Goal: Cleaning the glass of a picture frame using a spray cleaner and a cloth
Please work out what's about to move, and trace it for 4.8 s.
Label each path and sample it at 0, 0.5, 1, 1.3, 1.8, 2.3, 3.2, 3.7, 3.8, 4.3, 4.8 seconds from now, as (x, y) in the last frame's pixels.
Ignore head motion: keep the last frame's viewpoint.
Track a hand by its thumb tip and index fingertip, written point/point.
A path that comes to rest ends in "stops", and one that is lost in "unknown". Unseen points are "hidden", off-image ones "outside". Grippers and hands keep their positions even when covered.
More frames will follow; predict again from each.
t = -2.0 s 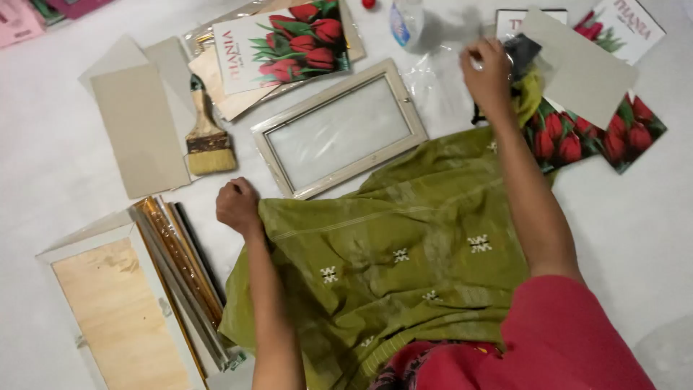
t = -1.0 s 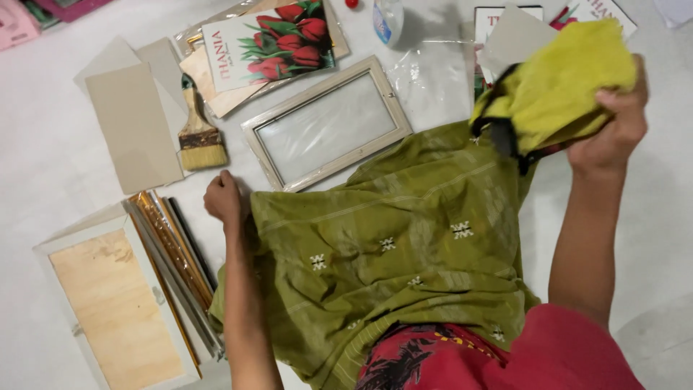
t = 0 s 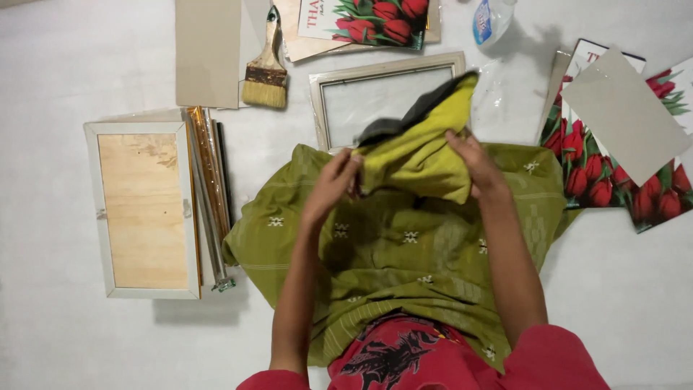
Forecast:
yellow cleaning cloth with black trim: (417, 146) (412, 79) (408, 78) (380, 97) (383, 87) (388, 98) (407, 90) (410, 92) (415, 89) stops
left hand: (358, 161)/(360, 152) (318, 143)/(305, 143) (321, 143)/(309, 144) (313, 141)/(307, 143) (319, 146)/(310, 143) (312, 142)/(308, 142) stops
right hand: (445, 134)/(443, 128) (434, 65)/(432, 58) (396, 87)/(416, 59) (380, 119)/(386, 97) (371, 111)/(376, 92) (385, 124)/(389, 108) (401, 92)/(404, 79) (393, 105)/(395, 83) (409, 95)/(416, 70) (408, 100)/(423, 76) (408, 99)/(409, 77)

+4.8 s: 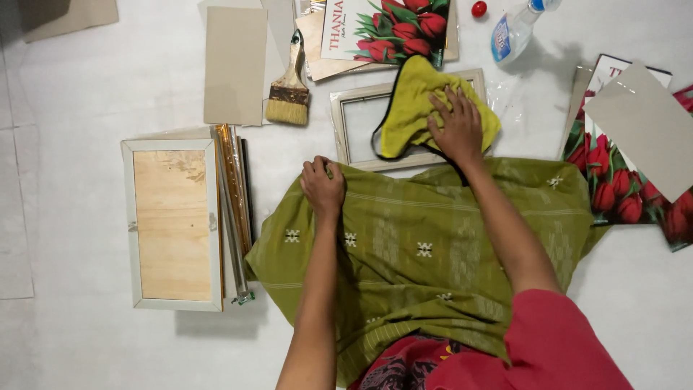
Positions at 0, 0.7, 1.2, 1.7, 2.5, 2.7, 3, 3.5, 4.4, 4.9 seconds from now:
yellow cleaning cloth with black trim: (433, 110) (397, 116) (371, 125) (371, 118) (364, 116) (367, 118) (444, 107) (373, 122) (438, 108) (429, 118)
right hand: (427, 121)/(429, 100) (385, 126)/(382, 103) (355, 140)/(352, 114) (363, 127)/(356, 112) (349, 124)/(340, 100) (356, 131)/(346, 109) (435, 118)/(432, 96) (363, 136)/(357, 115) (434, 110)/(441, 98) (416, 131)/(426, 108)

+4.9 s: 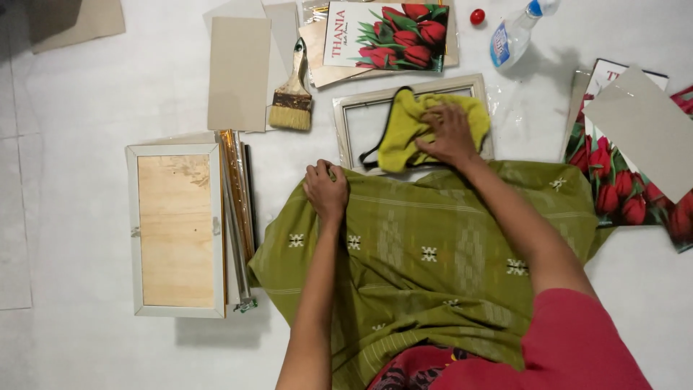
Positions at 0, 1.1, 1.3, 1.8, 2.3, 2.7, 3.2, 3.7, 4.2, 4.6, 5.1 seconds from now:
yellow cleaning cloth with black trim: (429, 129) (364, 123) (364, 133) (384, 129) (400, 130) (382, 139) (412, 129) (384, 136) (433, 120) (367, 131) (437, 125)
right hand: (416, 141)/(426, 119) (353, 131)/(345, 112) (352, 144)/(346, 121) (377, 140)/(370, 122) (384, 149)/(380, 125) (376, 145)/(369, 131) (400, 134)/(401, 118) (381, 140)/(376, 127) (425, 124)/(434, 111) (354, 134)/(348, 118) (430, 131)/(426, 112)

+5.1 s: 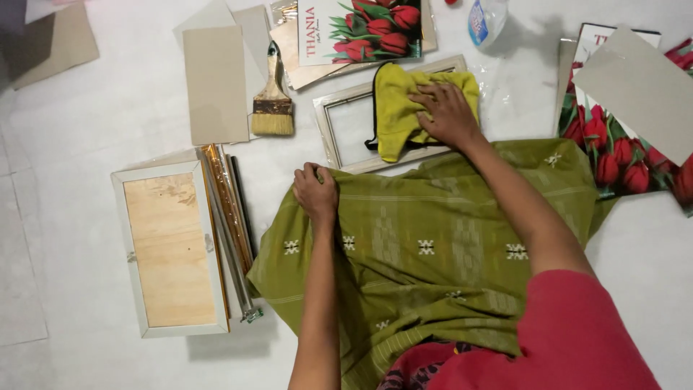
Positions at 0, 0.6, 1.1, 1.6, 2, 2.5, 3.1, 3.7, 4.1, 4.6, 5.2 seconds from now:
yellow cleaning cloth with black trim: (422, 108) (350, 133) (383, 124) (409, 105) (373, 121) (407, 123) (341, 128) (338, 135) (376, 128) (373, 132) (402, 131)
right hand: (416, 115)/(409, 97) (338, 154)/(324, 127) (375, 131)/(371, 112) (403, 103)/(413, 90) (364, 133)/(366, 113) (410, 135)/(408, 115) (329, 131)/(317, 112) (321, 147)/(309, 130) (361, 149)/(352, 126) (364, 145)/(352, 128) (387, 152)/(376, 132)

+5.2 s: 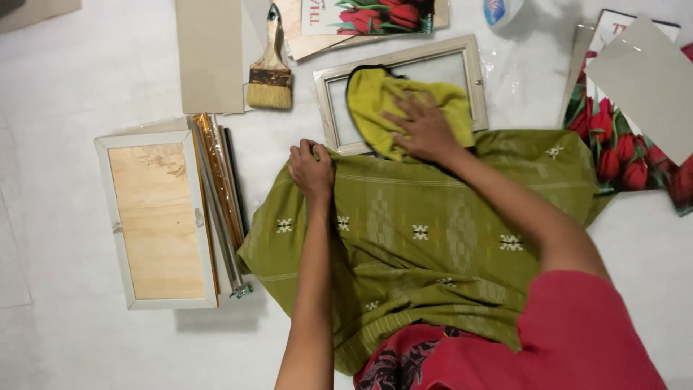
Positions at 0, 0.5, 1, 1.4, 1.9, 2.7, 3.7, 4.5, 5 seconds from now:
yellow cleaning cloth with black trim: (407, 114) (396, 116) (439, 83) (439, 75) (393, 83) (347, 106) (368, 127) (366, 124) (445, 76)
right hand: (390, 135)/(379, 113) (386, 131)/(377, 111) (414, 77)/(437, 48) (421, 67)/(447, 43) (369, 81)/(377, 55) (324, 117)/(319, 92) (342, 153)/(331, 132) (344, 155)/(335, 131) (431, 68)/(452, 39)

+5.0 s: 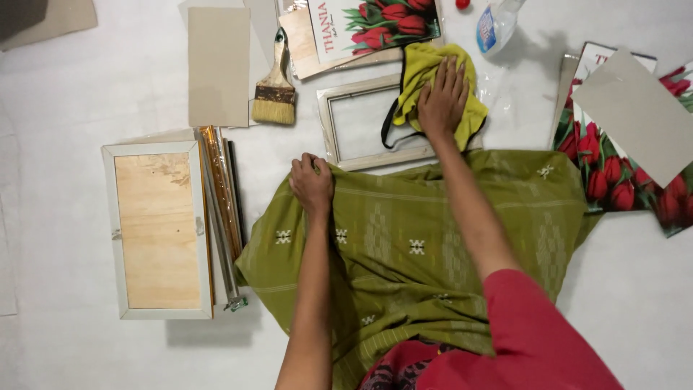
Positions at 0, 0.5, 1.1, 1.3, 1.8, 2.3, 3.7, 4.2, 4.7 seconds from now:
yellow cleaning cloth with black trim: (440, 93) (376, 112) (363, 129) (348, 112) (365, 137) (430, 124) (440, 91) (384, 119) (382, 121)
right hand: (427, 85)/(446, 59) (360, 120)/(358, 95) (342, 140)/(337, 119) (323, 115)/(320, 95) (355, 161)/(346, 145) (411, 146)/(406, 130) (432, 81)/(452, 57) (372, 123)/(366, 100) (366, 125)/(370, 102)

